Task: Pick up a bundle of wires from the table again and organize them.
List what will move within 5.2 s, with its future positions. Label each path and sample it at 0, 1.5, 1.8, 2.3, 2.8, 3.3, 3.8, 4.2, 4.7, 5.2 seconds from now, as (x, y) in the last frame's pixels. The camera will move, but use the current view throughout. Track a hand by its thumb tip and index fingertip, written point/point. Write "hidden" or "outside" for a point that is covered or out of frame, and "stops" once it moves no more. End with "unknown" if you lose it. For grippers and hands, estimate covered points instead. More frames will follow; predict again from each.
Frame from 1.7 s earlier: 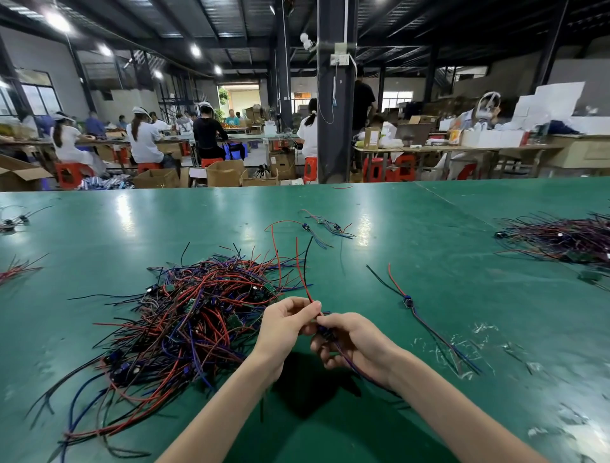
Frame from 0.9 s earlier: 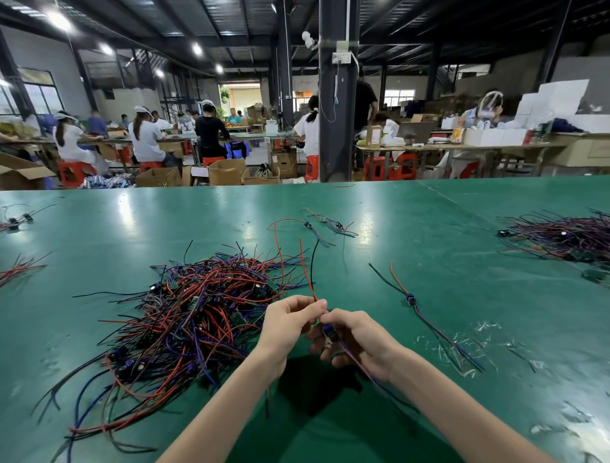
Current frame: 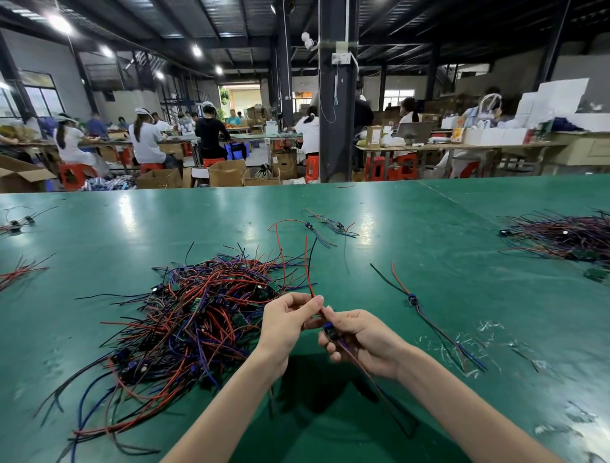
small circuit module with colored wires: (330, 329) (330, 333) (328, 338) (329, 340) (331, 340) (330, 340) (330, 340) (331, 345) stops
left hand: (321, 300)/(317, 303) (300, 279)/(294, 284) (283, 273)/(277, 277) (276, 267)/(271, 273) (273, 276)/(272, 283) (269, 272)/(270, 280) (268, 275)/(271, 282) (269, 274)/(271, 285) (272, 280)/(278, 281) (273, 280)/(275, 287)
right hand: (320, 311)/(302, 329) (314, 315)/(311, 340) (311, 319)/(307, 345) (313, 322)/(311, 348) (316, 325)/(313, 348) (314, 325)/(311, 348) (315, 325)/(311, 348) (315, 328)/(312, 352) stops

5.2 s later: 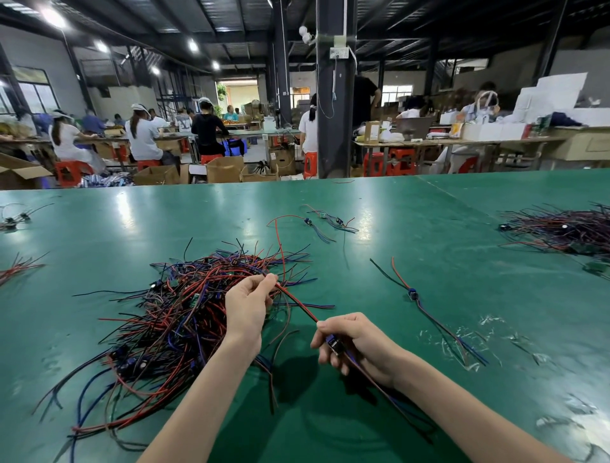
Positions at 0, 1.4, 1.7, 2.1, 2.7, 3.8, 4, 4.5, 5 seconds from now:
small circuit module with colored wires: (333, 342) (332, 354) (335, 342) (333, 347) (338, 345) stops
left hand: (273, 275)/(275, 282) (281, 280)/(283, 287) (289, 282)/(294, 281) (284, 281)/(284, 280) (282, 284)/(280, 283) (277, 279)/(284, 283) (277, 278)/(286, 282) (270, 274)/(276, 279) (268, 271)/(276, 276)
right hand: (315, 327)/(315, 349) (313, 342)/(314, 364) (318, 326)/(316, 348) (316, 332)/(316, 355) (322, 332)/(322, 352) (319, 330)/(319, 351) (321, 323)/(321, 345) stops

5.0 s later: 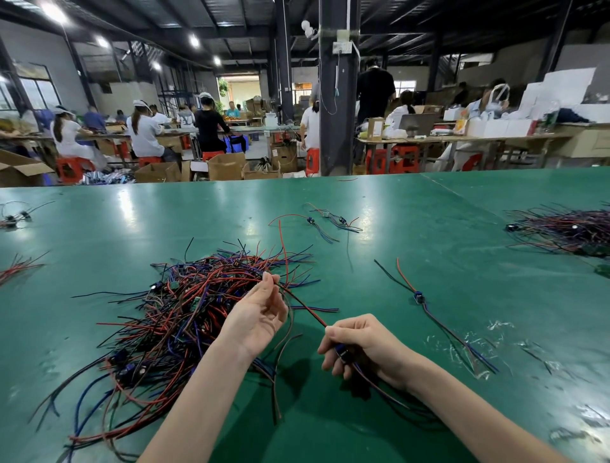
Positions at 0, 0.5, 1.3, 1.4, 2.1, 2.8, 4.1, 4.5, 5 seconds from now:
small circuit module with colored wires: (342, 350) (339, 355) (345, 331) (349, 325) (327, 297) (327, 302) (320, 300) stops
left hand: (271, 274)/(279, 279) (277, 281)/(282, 287) (282, 272)/(294, 285) (309, 286)/(315, 298) (331, 303)/(330, 304) (338, 317)/(340, 311) (333, 314)/(333, 321) (338, 315)/(335, 320) (329, 315)/(334, 316)
right hand: (324, 330)/(321, 353) (319, 335)/(318, 358) (333, 309)/(325, 329) (340, 300)/(329, 318) (331, 312)/(336, 320) (330, 330)/(331, 330) (321, 332)/(316, 336) stops

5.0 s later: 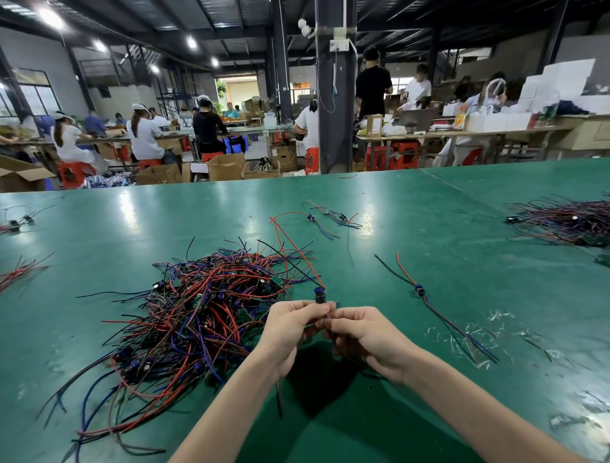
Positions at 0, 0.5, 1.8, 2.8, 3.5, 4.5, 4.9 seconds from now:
small circuit module with colored wires: (320, 294) (320, 293) (291, 276) (276, 267) (282, 269) (419, 290) (414, 288)
left hand: (330, 309)/(334, 310) (327, 306)/(333, 316) (302, 284)/(305, 289) (285, 276)/(291, 277) (291, 280)/(297, 282) (323, 305)/(334, 307) (334, 317)/(335, 309)
right hand: (322, 326)/(316, 327) (321, 326)/(322, 333) (319, 342)/(317, 351) (327, 341)/(320, 343) (327, 307)/(314, 332) (424, 308)/(429, 311) (422, 300)/(419, 295)

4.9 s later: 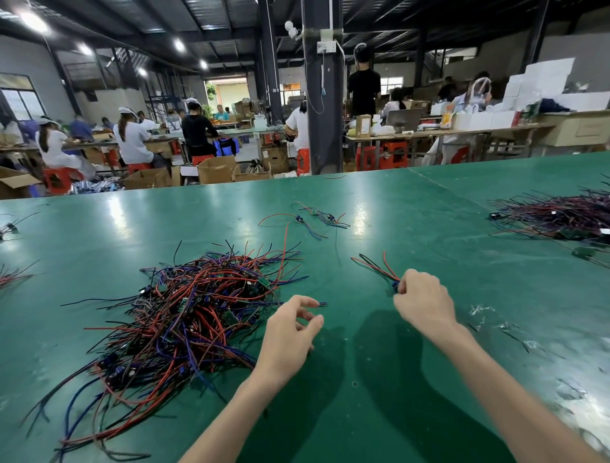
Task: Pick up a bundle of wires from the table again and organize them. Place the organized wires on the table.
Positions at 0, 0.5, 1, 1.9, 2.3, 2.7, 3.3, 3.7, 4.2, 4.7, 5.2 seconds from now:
small circuit module with red, black and blue wires: hidden hidden hidden hidden (250, 262) (257, 250) (316, 298) (328, 317) (334, 299) (305, 216) (313, 227)
left hand: (319, 316)/(320, 309) (284, 285)/(288, 278) (264, 284)/(269, 273) (252, 299)/(261, 285) (250, 264)/(250, 261) (259, 246)/(259, 250) (312, 292)/(325, 295) (325, 312)/(331, 310) (341, 291)/(340, 297) (300, 217)/(296, 225) (237, 283)/(243, 276)
right hand: (406, 297)/(403, 292) (345, 318)/(338, 315) (343, 317)/(334, 316) (347, 316)/(336, 315) (348, 316)/(336, 316) (349, 316)/(337, 315) (337, 303)/(334, 303) (322, 309)/(320, 308) (367, 275)/(348, 290) (358, 275)/(339, 295) (350, 285)/(338, 304)

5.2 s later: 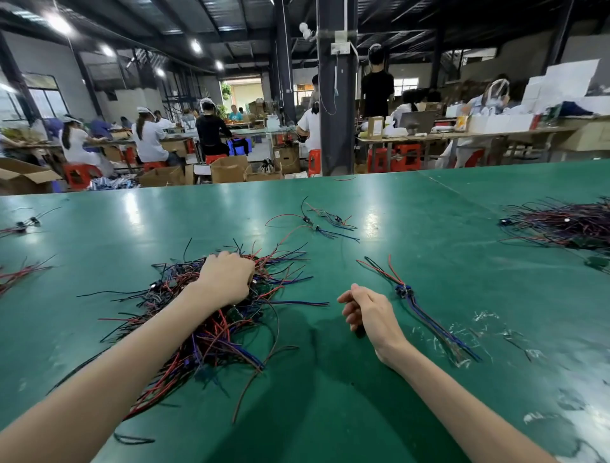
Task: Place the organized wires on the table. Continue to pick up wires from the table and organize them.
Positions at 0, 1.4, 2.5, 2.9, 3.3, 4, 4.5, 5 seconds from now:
small circuit module with red, black and brown wires: hidden (334, 286) (332, 235) stops
small circuit module with colored wires: hidden hidden hidden hidden (236, 194) (333, 303) (325, 319) (313, 326)
left hand: (242, 281)/(248, 274) (330, 300)/(335, 292) (242, 288)/(243, 286) (248, 276)/(250, 278) (237, 205)/(238, 204) (339, 320)/(346, 323) (314, 301)/(325, 310) (316, 301)/(317, 304)
right hand: (352, 287)/(339, 305) (343, 296)/(337, 302) (345, 304)/(335, 308) (345, 304)/(336, 308) (345, 304)/(335, 309) (333, 293)/(327, 309) (323, 311)/(315, 321) (306, 316)/(299, 328)

